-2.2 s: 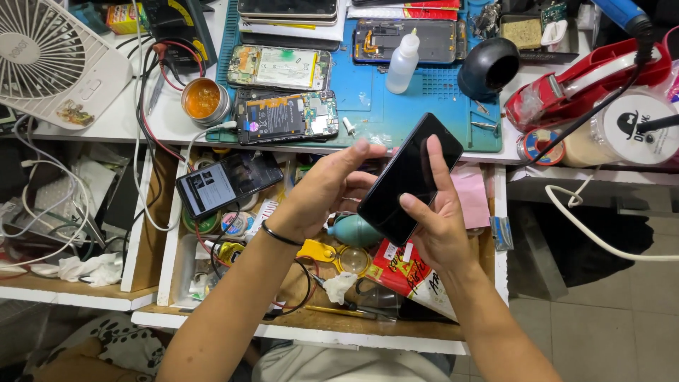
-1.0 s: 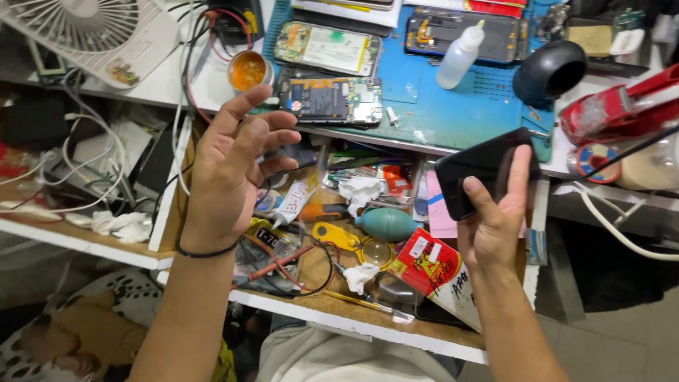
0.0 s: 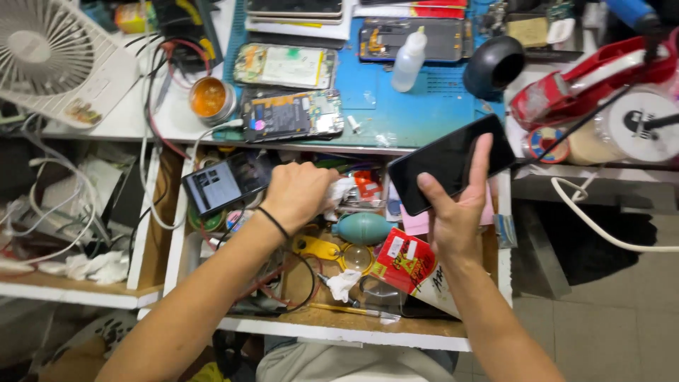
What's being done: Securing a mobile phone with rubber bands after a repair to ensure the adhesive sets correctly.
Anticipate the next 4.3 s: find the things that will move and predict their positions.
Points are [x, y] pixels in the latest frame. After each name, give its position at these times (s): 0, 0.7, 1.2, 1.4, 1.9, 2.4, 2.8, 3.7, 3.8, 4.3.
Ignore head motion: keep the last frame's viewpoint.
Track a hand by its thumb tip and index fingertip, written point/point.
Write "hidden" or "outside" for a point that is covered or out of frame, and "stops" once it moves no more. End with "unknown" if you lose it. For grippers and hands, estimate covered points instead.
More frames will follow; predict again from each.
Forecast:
black smartphone: [451, 164] [457, 173] [433, 182] [432, 180] [428, 181] [429, 179] [432, 178] [467, 170] [467, 171] [455, 169]
red tape dispenser: [590, 83] [603, 82] [606, 79] [605, 80] [591, 83] stops
strip of clear tape: hidden hidden hidden hidden [563, 92] [575, 91] [548, 91] [387, 183] [393, 183] hidden
left hand: [330, 203]/[332, 182] [590, 72]/[570, 93] [589, 85]/[569, 95] [568, 93]/[553, 97] [565, 86]/[550, 89] [559, 99]/[570, 94] [540, 92]/[582, 20] [386, 188]/[337, 114] [394, 188]/[335, 109] [376, 157]/[328, 91]
right hand: [423, 173]/[492, 134] [406, 188]/[456, 148] [404, 191]/[450, 147] [404, 188]/[452, 145] [402, 189]/[449, 147] [403, 190]/[452, 147] [408, 185]/[458, 144] [421, 182]/[508, 151] [421, 184]/[509, 153] [427, 183]/[496, 141]

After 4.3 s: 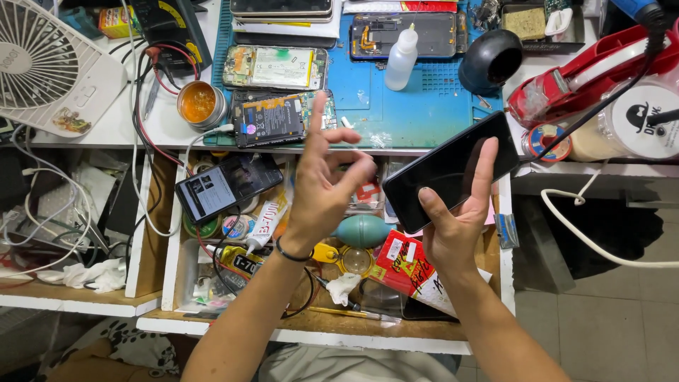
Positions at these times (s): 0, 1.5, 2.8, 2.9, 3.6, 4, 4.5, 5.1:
black smartphone: [451, 172] [465, 175] [471, 169] [470, 169] [473, 172] [472, 172] [458, 172] [426, 181]
strip of clear tape: hidden [383, 183] [387, 180] [386, 176] [391, 177] [392, 177] [390, 182] [398, 193]
left hand: [369, 162]/[317, 95] [384, 190]/[320, 102] [380, 184]/[382, 189] [382, 183]/[383, 188] [389, 178]/[381, 184] [390, 176]/[380, 183] [383, 181]/[385, 181] [393, 194]/[396, 193]
right hand: [422, 187]/[492, 142] [417, 191]/[508, 157] [429, 179]/[519, 149] [426, 181]/[518, 149] [424, 182]/[517, 155] [425, 183]/[517, 155] [430, 183]/[507, 141] [428, 190]/[457, 138]

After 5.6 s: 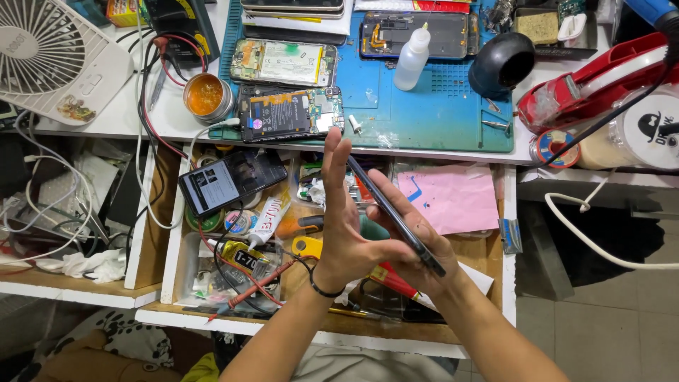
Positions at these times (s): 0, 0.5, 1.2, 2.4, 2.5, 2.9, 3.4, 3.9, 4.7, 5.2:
black smartphone: [395, 214] [431, 183] [444, 181] [427, 190] [427, 191] [426, 189] [426, 192] [423, 193] [428, 192] [466, 177]
red tape dispenser: [598, 83] [598, 83] [598, 83] [609, 76] [611, 77] [606, 78] stops
strip of clear tape: hidden hidden hidden hidden hidden hidden [583, 96] [581, 98] [553, 108] [391, 226]
left hand: [415, 253]/[340, 139] [364, 215]/[361, 192] [400, 179]/[339, 113] [594, 86]/[579, 96] [581, 97]/[571, 101] [567, 100]/[543, 121] [580, 89]/[560, 92] [586, 92]/[564, 90] [547, 106]/[598, 55] [385, 230]/[350, 163]
right hand: [422, 229]/[378, 176] [412, 203]/[469, 145] [409, 196]/[471, 147] [396, 200]/[442, 153] [396, 198]/[443, 154] [396, 200]/[448, 151] [394, 200]/[442, 154] [391, 201]/[440, 158] [399, 199]/[450, 154] [429, 187]/[507, 156]

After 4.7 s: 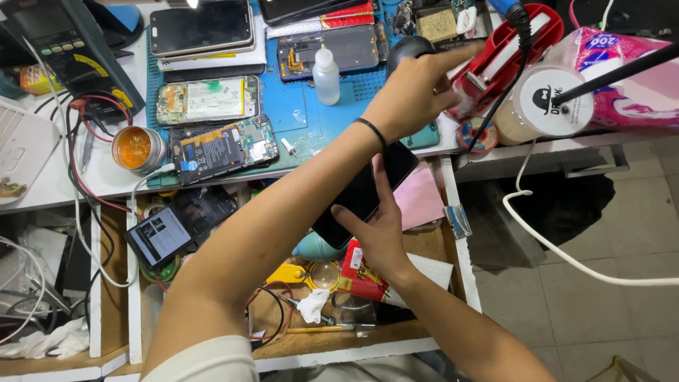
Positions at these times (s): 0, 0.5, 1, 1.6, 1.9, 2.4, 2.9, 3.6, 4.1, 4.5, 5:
black smartphone: [364, 195] [389, 176] [396, 177] [393, 177] [405, 174] [405, 170] [403, 172] [402, 171] [402, 172] [402, 172] [393, 178]
strip of clear tape: [459, 95] [328, 237] [340, 226] [340, 227] [340, 228] [340, 229] [349, 218] [351, 216] [351, 217] [355, 218] [362, 220]
left hand: [455, 95]/[483, 42] [322, 241]/[278, 183] [341, 229]/[278, 172] [317, 214]/[273, 176] [335, 227]/[351, 218] [331, 230]/[334, 230] [346, 223]/[342, 225] [351, 218]/[344, 222] [349, 217]/[340, 221] [352, 220]/[346, 222] [355, 220]/[357, 218]
right hand: [336, 208]/[378, 155] [357, 192]/[421, 150] [358, 196]/[428, 158] [361, 195]/[428, 155] [370, 193]/[439, 154] [373, 185]/[445, 151] [371, 188]/[446, 153] [370, 189]/[443, 155] [370, 189]/[443, 155] [370, 187]/[440, 147] [377, 187]/[423, 147]

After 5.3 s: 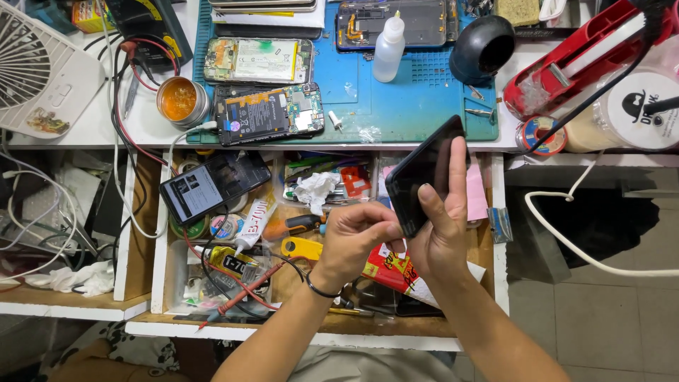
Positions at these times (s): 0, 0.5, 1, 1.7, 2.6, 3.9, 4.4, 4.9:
black smartphone: [426, 176] [392, 200] [393, 195] [440, 180] [352, 257] [346, 251] [348, 250] [357, 224]
strip of clear tape: [406, 226] [413, 266] hidden hidden hidden hidden hidden hidden
strip of clear tape: hidden hidden hidden hidden hidden [566, 78] [565, 82] [511, 97]
left hand: [405, 226]/[403, 223] [407, 259]/[374, 245] [382, 221]/[369, 241] [378, 231]/[345, 188] [587, 47]/[546, 68] [568, 67]/[549, 72] [554, 84]/[574, 76] [505, 108]/outside
right hand: [421, 183]/[460, 140] [409, 212]/[389, 155] [405, 213]/[388, 156] [391, 206]/[462, 157] [339, 273]/[325, 236] [342, 267]/[323, 216] [346, 268]/[327, 222] [351, 253]/[351, 190]

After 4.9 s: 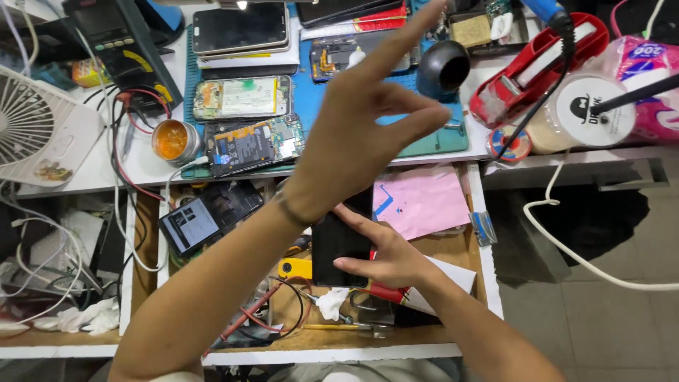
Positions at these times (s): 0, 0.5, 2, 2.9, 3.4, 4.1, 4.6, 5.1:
black smartphone: [342, 236] [339, 237] [333, 252] [365, 234] stops
strip of clear tape: [449, 110] [306, 188] hidden [341, 178] [341, 187] [341, 188] stops
left hand: [448, 119]/[436, 12] [305, 199]/[266, 144] [259, 181]/[241, 119] [353, 229]/[350, 208] [337, 194]/[339, 180] [338, 191]/[340, 189] [338, 200]/[337, 193] [336, 199]/[337, 197]
right hand: [339, 263]/[333, 204] [335, 274]/[324, 221] [337, 289]/[317, 237] [365, 207]/[358, 196] [365, 206]/[364, 205] [363, 207]/[366, 209] stops

